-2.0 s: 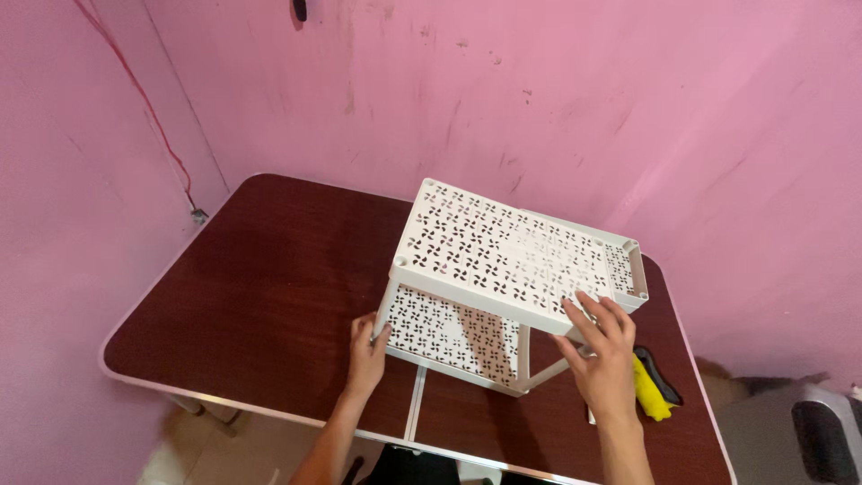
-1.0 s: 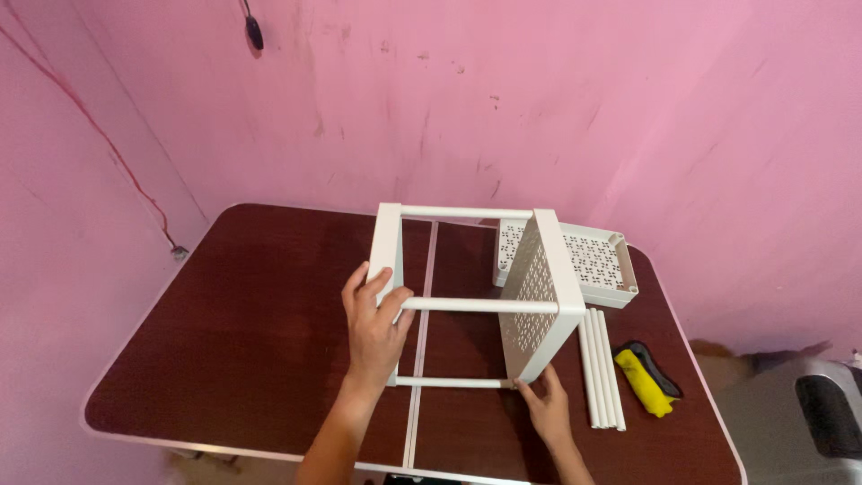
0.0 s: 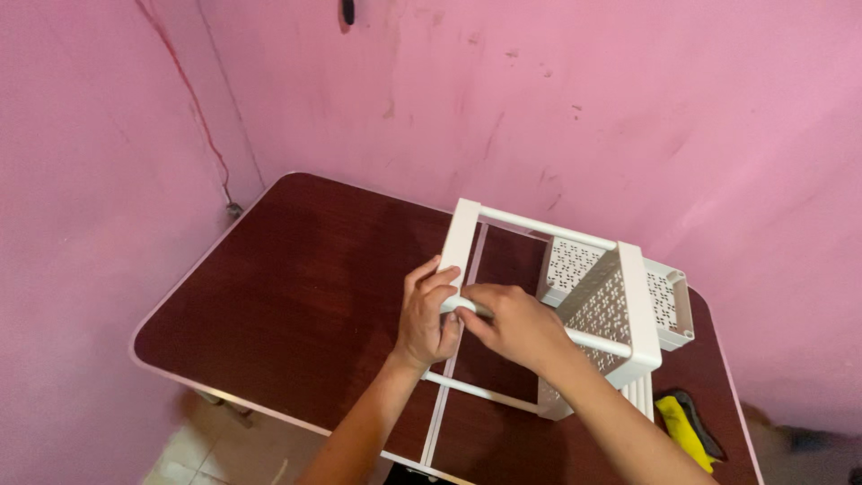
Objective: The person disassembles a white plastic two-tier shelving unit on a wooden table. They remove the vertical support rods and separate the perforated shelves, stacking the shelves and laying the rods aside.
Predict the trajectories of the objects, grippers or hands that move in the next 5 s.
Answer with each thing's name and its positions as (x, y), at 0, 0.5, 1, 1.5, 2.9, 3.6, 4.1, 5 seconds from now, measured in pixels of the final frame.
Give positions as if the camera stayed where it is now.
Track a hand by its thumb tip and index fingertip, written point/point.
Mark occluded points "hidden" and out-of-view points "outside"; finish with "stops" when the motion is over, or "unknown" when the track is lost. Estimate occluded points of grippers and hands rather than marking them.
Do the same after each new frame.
white perforated shelf tray: (606, 323) (606, 323) (606, 323) (606, 323) (606, 307) (590, 315) (570, 315) (570, 315)
white plastic support rod: (545, 330) (550, 332) (551, 322) (548, 327) (526, 320) (473, 273) (562, 416) (611, 416)
left hand: (455, 306)/(453, 285) (452, 308)/(451, 285) (453, 309)/(453, 286) (483, 305)/(470, 274) (629, 353)/(621, 343) (587, 307)/(551, 294) (598, 394)/(623, 367) (615, 419)/(611, 391)
right hand: (460, 313)/(460, 298) (453, 312)/(468, 300) (452, 309)/(480, 307) (581, 350)/(595, 308) (621, 357)/(643, 307) (581, 329)/(609, 289) (584, 427)/(577, 411) (632, 463)/(650, 449)

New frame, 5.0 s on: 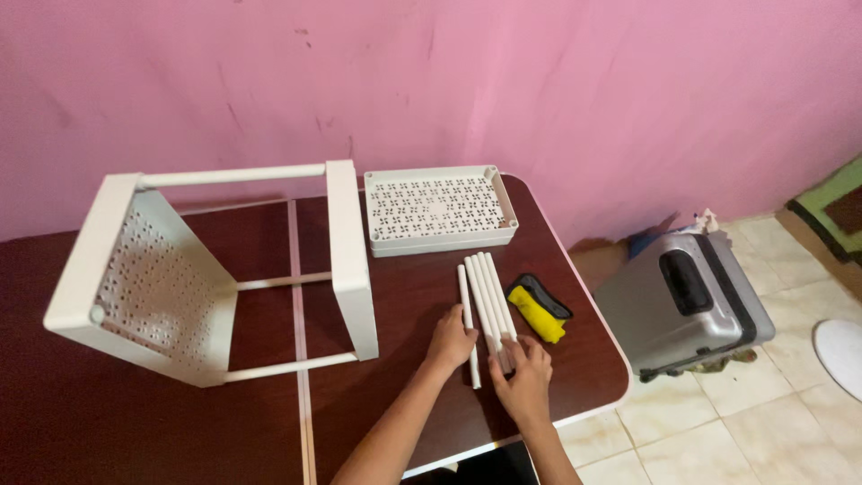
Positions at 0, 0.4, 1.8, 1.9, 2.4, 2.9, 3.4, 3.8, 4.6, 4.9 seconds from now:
white perforated shelf tray: (151, 286) (151, 286) (151, 286) (151, 286) (162, 319) (176, 345) (176, 343) (177, 343) (180, 347) (175, 339)
white plastic support rod: (233, 175) (233, 175) (233, 175) (233, 175) (228, 180) (255, 189) (254, 188) (258, 183) (256, 182) (257, 193)
left hand: (472, 327)/(462, 304) (482, 326)/(470, 306) (157, 381)/(164, 377) (108, 358)/(113, 351) (145, 208)/(127, 177) (147, 248)/(140, 210) (134, 247)/(118, 197) (139, 239)/(119, 197) (143, 232)/(117, 197) (150, 233)/(127, 197)
right hand: (492, 362)/(502, 341) (492, 370)/(501, 345) (412, 295)/(407, 277) (374, 284)/(369, 267) (217, 211)/(188, 177) (165, 206)/(170, 194) (149, 209)/(154, 194) (169, 200)/(166, 188) (176, 203)/(164, 186) (246, 194)/(250, 160)

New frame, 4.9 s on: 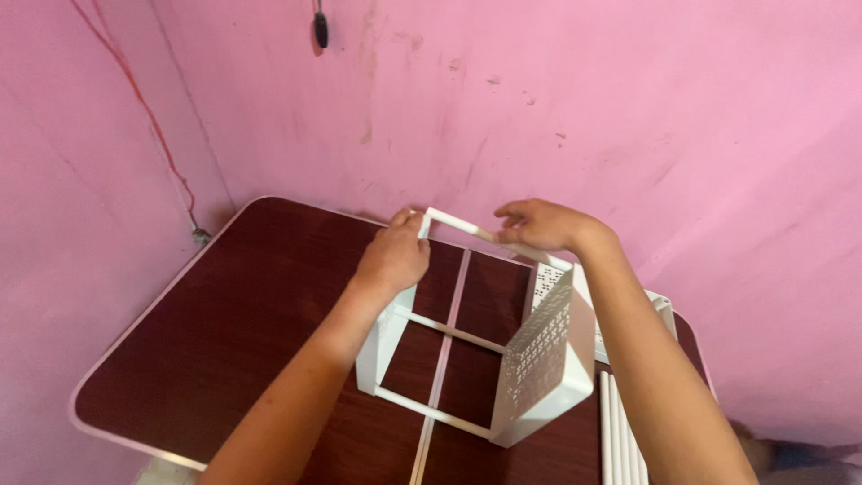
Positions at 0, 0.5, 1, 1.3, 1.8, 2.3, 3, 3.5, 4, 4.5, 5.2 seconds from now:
white perforated shelf tray: (391, 321) (399, 273) stops
white perforated shelf tray: (543, 357) (558, 340) (551, 337) (540, 342) (545, 344) (545, 355) (554, 329) stops
white plastic support rod: (498, 240) (494, 226) (498, 225) (494, 224) (497, 221) (520, 207) (738, 363) (610, 421) (593, 416) (601, 415) (604, 410)
left hand: (426, 239)/(418, 208) (547, 256)/(556, 242) (563, 259)/(560, 248) (564, 257)/(555, 249) (568, 258)/(556, 247) (592, 233)/(578, 220) (751, 321)/(765, 311) (604, 416)/(602, 404) (594, 418)/(579, 395) (597, 418)/(589, 407) (603, 441)/(583, 403)
right hand: (496, 238)/(499, 213) (549, 283)/(582, 236) (562, 280)/(580, 246) (562, 276)/(577, 241) (565, 278)/(581, 240) (559, 282)/(576, 247) (702, 435)/(705, 414) (614, 477)/(618, 460) outside/(616, 463) outside/(614, 462) outside/(622, 467)

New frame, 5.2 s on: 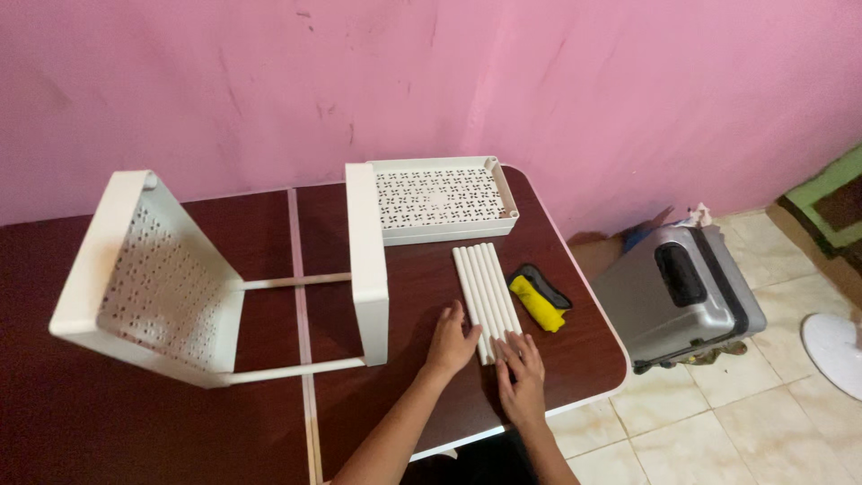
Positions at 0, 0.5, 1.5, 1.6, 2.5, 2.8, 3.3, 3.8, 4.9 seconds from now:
white perforated shelf tray: (159, 286) (159, 286) (153, 279) (149, 289) (148, 297) (152, 297) (108, 299) (114, 295) (120, 309)
white perforated shelf tray: (366, 263) (366, 263) (354, 244) (350, 247) (330, 254) (331, 256) (318, 259) stops
white plastic support rod: (296, 369) (296, 369) (295, 370) (293, 373) (278, 336) (278, 325) (259, 348) (260, 352) (233, 355)
white plastic support rod: (296, 280) (296, 280) (277, 303) (277, 315) (284, 368) (289, 366) (246, 382) stops
left hand: (479, 325)/(456, 298) (297, 408)/(298, 400) (219, 381)/(173, 351) (210, 380)/(167, 348) (174, 342)/(137, 317) (171, 328)/(139, 305) (182, 378)/(146, 351) (179, 373)/(145, 357) (175, 390)/(138, 357)
right hand: (501, 361)/(499, 340) (444, 354)/(441, 325) (381, 329)/(383, 304) (381, 322)/(383, 295) (365, 280)/(368, 261) (359, 269)/(375, 241) (172, 377)/(165, 356) (154, 387)/(167, 364) (335, 328)/(324, 309)

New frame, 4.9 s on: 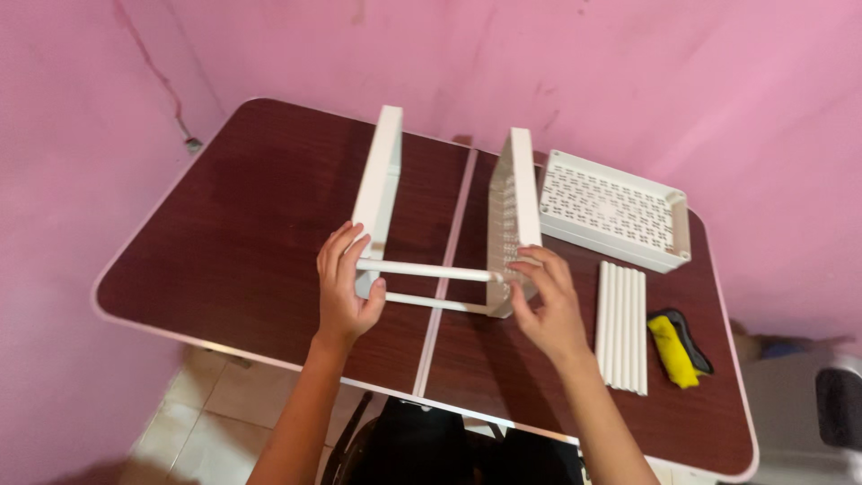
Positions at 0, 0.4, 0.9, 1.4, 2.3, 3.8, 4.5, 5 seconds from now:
white plastic support rod: (428, 271) (442, 265) (437, 273) (437, 267) (437, 265) (433, 265) (437, 260) (413, 285)
left hand: (379, 277)/(371, 240) (512, 291)/(515, 273) (520, 288)/(512, 277) (517, 286)/(508, 277) (497, 285)/(506, 267) (497, 283)/(502, 271) (478, 273)/(503, 264) (467, 274)/(471, 266)
right hand: (511, 286)/(510, 267) (531, 302)/(538, 263) (534, 309)/(534, 268) (531, 310)/(533, 267) (529, 312)/(532, 268) (525, 311)/(523, 269) stops

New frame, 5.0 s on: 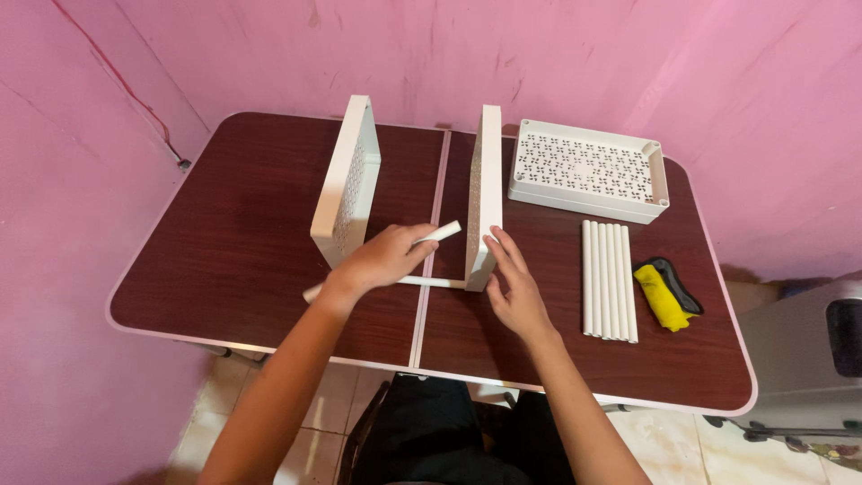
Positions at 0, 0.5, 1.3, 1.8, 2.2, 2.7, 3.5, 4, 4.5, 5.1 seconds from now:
white perforated shelf tray: (349, 185) (349, 185) (349, 185) (349, 185) (349, 185) (349, 185) (345, 181) (330, 167) (329, 181) (303, 178)
white perforated shelf tray: (485, 195) (490, 197) (490, 197) (490, 197) (490, 197) (490, 197) (497, 186) (499, 170) (486, 186) (486, 186)
white plastic support rod: (381, 261) (525, 282) (570, 295) (575, 289) (576, 282) stops
white plastic support rod: (424, 282) (424, 282) (424, 282) (424, 282) (424, 282) (424, 282) (420, 263) (423, 196) (395, 183) (370, 193)
left hand: (434, 245)/(440, 238) (538, 255)/(550, 220) (574, 308)/(566, 272) (582, 307)/(574, 274) (545, 341)/(544, 304) (375, 298)/(365, 293) (354, 259)/(334, 232) (330, 192)/(312, 168) (341, 199)/(314, 152) (320, 205)/(301, 179)
right hand: (493, 279)/(484, 235) (521, 321)/(516, 301) (592, 343)/(596, 333) (582, 343)/(592, 324) (582, 336)/(586, 315) (499, 299)/(508, 271) (494, 263)/(502, 244) (520, 191)/(523, 186) (469, 186)/(480, 134) (326, 209)/(339, 222)

